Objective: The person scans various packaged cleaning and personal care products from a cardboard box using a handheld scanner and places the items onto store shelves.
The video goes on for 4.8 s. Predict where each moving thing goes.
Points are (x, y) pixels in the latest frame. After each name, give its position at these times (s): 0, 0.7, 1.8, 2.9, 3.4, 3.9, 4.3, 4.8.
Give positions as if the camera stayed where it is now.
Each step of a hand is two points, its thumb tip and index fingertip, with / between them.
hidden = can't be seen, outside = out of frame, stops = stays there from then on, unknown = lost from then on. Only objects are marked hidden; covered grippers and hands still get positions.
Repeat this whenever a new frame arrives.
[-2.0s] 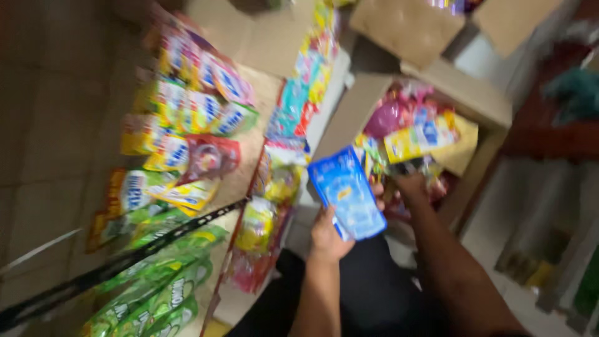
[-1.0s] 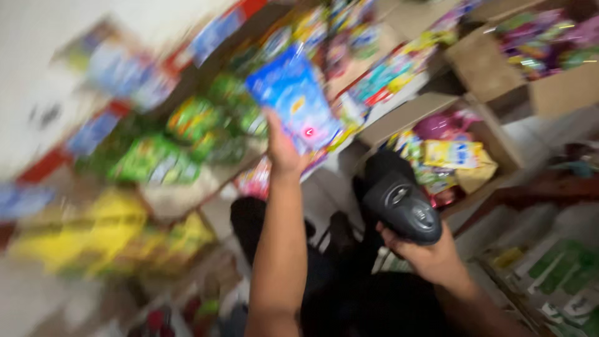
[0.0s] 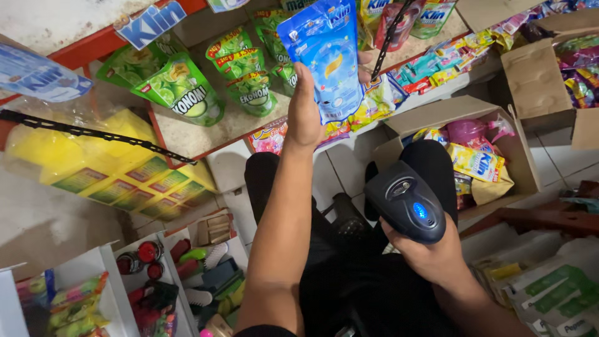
blue Klin detergent pouch: (326, 60) (330, 59) (225, 156) outside outside outside outside outside
left hand: (293, 65)/(353, 58) (298, 64)/(356, 53) (210, 122)/(258, 138) (269, 153)/(292, 155) (269, 150)/(292, 149) (272, 146)/(295, 145) (271, 150)/(294, 150) (292, 169)/(307, 173)
right hand: (385, 229)/(386, 211) (386, 224)/(388, 207) (410, 115)/(413, 110) outside outside outside outside (95, 153)/(82, 132)

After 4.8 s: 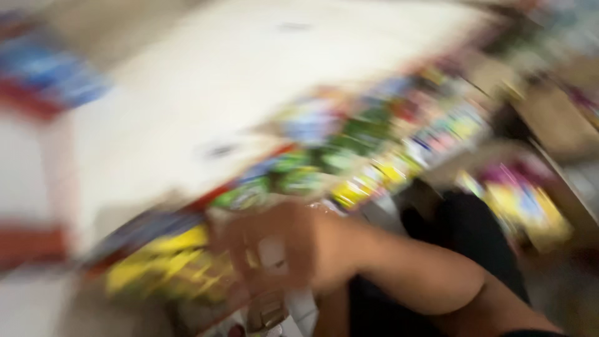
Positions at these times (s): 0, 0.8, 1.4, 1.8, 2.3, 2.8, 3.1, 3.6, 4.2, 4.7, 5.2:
black handheld barcode scanner: hidden (473, 212) (472, 227) (493, 227) (531, 210) (522, 220) (449, 238) (459, 320) (439, 269) (432, 263) (437, 294)
blue Klin detergent pouch: hidden (440, 180) (425, 211) (428, 206) (468, 178) (470, 232) (405, 252) (349, 246) (378, 253) (356, 231) (338, 215)
left hand: (343, 215)/(356, 215) (432, 189)/(429, 191) (428, 194)/(416, 191) (425, 192)/(423, 191) (456, 181)/(453, 181) (419, 206)/(442, 201) (380, 264)/(394, 228) (310, 251)/(356, 222) (353, 237)/(359, 233) (349, 245)/(350, 220) (309, 235)/(334, 202)
right hand: (261, 281)/(238, 260) (457, 221)/(464, 215) (460, 236)/(473, 228) (480, 233)/(485, 230) (517, 223)/(516, 210) (494, 241)/(496, 222) (435, 270)/(433, 246) outside/(438, 333) (414, 302)/(416, 273) (418, 294)/(415, 279) (431, 333)/(425, 317)

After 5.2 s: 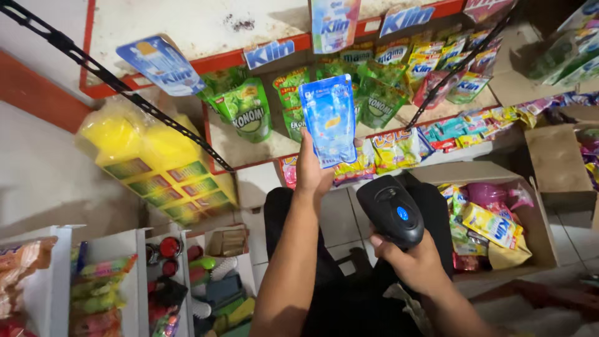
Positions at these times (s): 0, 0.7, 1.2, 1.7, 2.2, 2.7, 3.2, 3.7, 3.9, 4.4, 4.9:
black handheld barcode scanner: (391, 212) (381, 217) (379, 222) (382, 220) (384, 224) (419, 156) (455, 164) (427, 190) (401, 222) (391, 222) (396, 221)
blue Klin detergent pouch: (329, 121) (335, 113) (337, 113) (336, 111) (337, 110) (359, 118) (366, 143) (342, 149) (338, 131) (337, 117) (328, 117)
left hand: (301, 130)/(331, 115) (308, 127)/(342, 109) (309, 126)/(347, 109) (307, 124)/(347, 105) (311, 122)/(351, 104) (366, 143)/(371, 121) (383, 194)/(389, 170) (333, 158)/(357, 141) (315, 137)/(354, 121) (302, 123)/(360, 108) (293, 126)/(349, 108)
right hand: (375, 242)/(374, 230) (370, 248)/(368, 240) (369, 254)/(370, 246) (372, 252)/(372, 243) (374, 253)/(376, 246) (382, 181)/(391, 172) (405, 181)/(416, 171) (401, 216)/(405, 193) (389, 252)/(391, 242) (378, 253)/(380, 245) (383, 252)/(385, 239)

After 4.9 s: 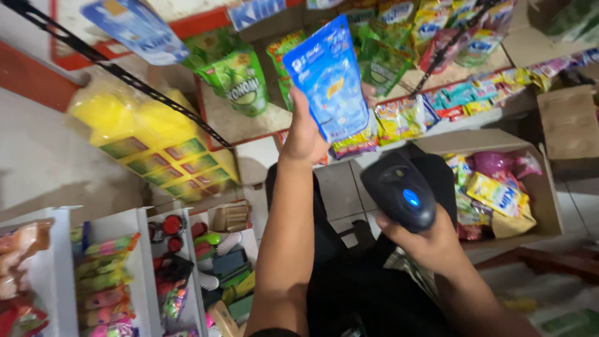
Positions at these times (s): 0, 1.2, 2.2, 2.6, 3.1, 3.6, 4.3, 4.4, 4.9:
black handheld barcode scanner: (400, 192) outside outside outside outside (304, 2) (533, 173) (521, 168) (472, 168)
blue Klin detergent pouch: (328, 81) outside outside outside outside hidden hidden hidden hidden
left hand: (289, 90)/(351, 69) outside outside outside outside unknown
right hand: (385, 224)/(387, 210) outside outside outside outside unknown

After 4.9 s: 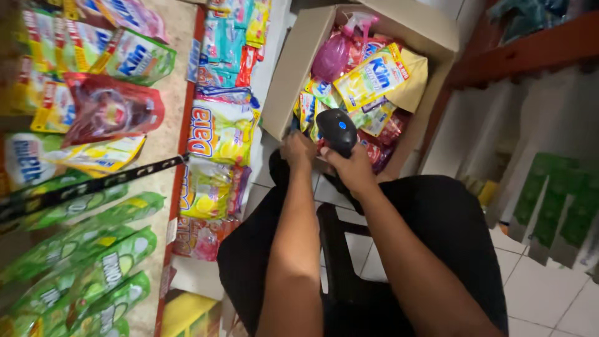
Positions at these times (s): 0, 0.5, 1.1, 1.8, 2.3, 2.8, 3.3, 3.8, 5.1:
black handheld barcode scanner: (337, 132) (341, 138) (370, 142) (354, 219) (282, 303) outside outside outside outside
blue Klin detergent pouch: hidden hidden (324, 195) (308, 276) (194, 252) outside outside outside hidden
left hand: (308, 138)/(303, 137) (313, 136)/(307, 134) (311, 187)/(316, 147) (296, 312)/(303, 251) (173, 275)/(209, 247) outside outside outside outside
right hand: (324, 152)/(328, 152) (328, 156)/(330, 153) (347, 188)/(351, 148) (329, 259)/(329, 228) (261, 333)/(261, 306) outside outside outside outside

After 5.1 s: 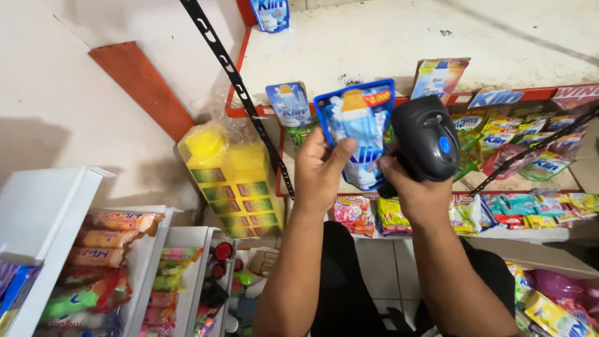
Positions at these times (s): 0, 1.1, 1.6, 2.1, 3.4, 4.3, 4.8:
black handheld barcode scanner: (425, 139) outside outside (296, 13) (352, 49) outside outside
blue Klin detergent pouch: (358, 133) (303, 21) (274, 2) (271, 19) (273, 7) hidden hidden
left hand: (352, 142)/(350, 126) (286, 10)/(301, 8) (258, 1)/(263, 7) (248, 12)/(251, 14) (317, 12)/(317, 19) (519, 260)/(517, 263) (488, 289)/(480, 276)
right hand: (384, 163)/(398, 142) (341, 5)/outside outside (285, 6)/(286, 9) (355, 13)/(352, 22) outside (586, 317)/(587, 319)

